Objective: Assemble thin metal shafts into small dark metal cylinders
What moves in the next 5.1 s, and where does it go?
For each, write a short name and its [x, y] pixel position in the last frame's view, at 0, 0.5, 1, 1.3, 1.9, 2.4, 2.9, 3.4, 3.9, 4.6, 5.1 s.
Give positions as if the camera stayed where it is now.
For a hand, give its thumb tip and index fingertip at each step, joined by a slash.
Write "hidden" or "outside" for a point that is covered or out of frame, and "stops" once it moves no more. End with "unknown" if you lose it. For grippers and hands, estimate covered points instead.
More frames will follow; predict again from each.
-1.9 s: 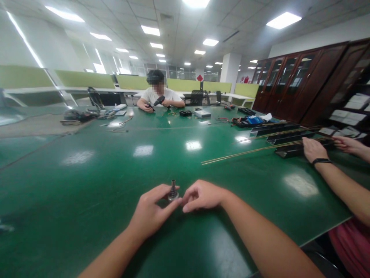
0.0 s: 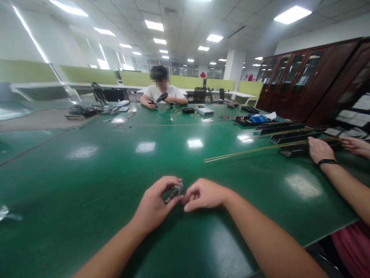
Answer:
left hand: [180, 194]/[180, 186] [178, 194]/[181, 184] [179, 193]/[179, 182] [180, 194]/[182, 182] [179, 195]/[178, 177] [179, 196]/[179, 179] [181, 196]/[179, 185] [181, 196]/[180, 189] stops
right hand: [185, 214]/[183, 206] [185, 215]/[183, 207] [185, 214]/[183, 206] [185, 214]/[183, 206] [190, 191]/[188, 186] [189, 194]/[184, 187] [187, 195]/[183, 190] [187, 195]/[184, 192] stops

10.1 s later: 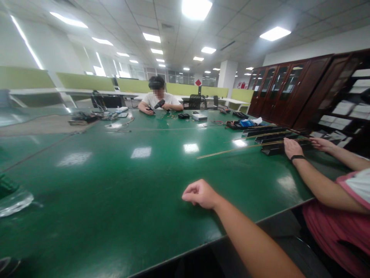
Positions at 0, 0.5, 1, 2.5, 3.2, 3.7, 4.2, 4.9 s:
dark metal cylinder with shaft: [5, 264] [82, 209] [121, 180] [172, 181] [172, 184] [174, 185] stops
right hand: [182, 199]/[183, 199] [181, 200]/[183, 199] [175, 196]/[178, 198] [183, 188]/[183, 182] [184, 189]/[183, 184] [183, 189]/[181, 183] [182, 190]/[180, 185] [183, 190]/[182, 188]

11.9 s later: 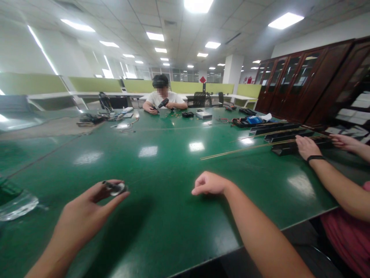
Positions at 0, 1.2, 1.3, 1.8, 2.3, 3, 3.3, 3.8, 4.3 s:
dark metal cylinder with shaft: [117, 188] [186, 198] [186, 197] [186, 192] [180, 189] stops
left hand: [127, 189]/[121, 184] [195, 205]/[190, 194] [195, 204]/[190, 194] [194, 200]/[191, 193] [187, 191]/[188, 183] [184, 193]/[184, 186] stops
right hand: [192, 195]/[198, 195] [191, 198]/[196, 196] [190, 197]/[196, 196] [190, 194]/[195, 195] [191, 197]/[194, 192] [189, 194]/[187, 186] [189, 195]/[188, 190] stops

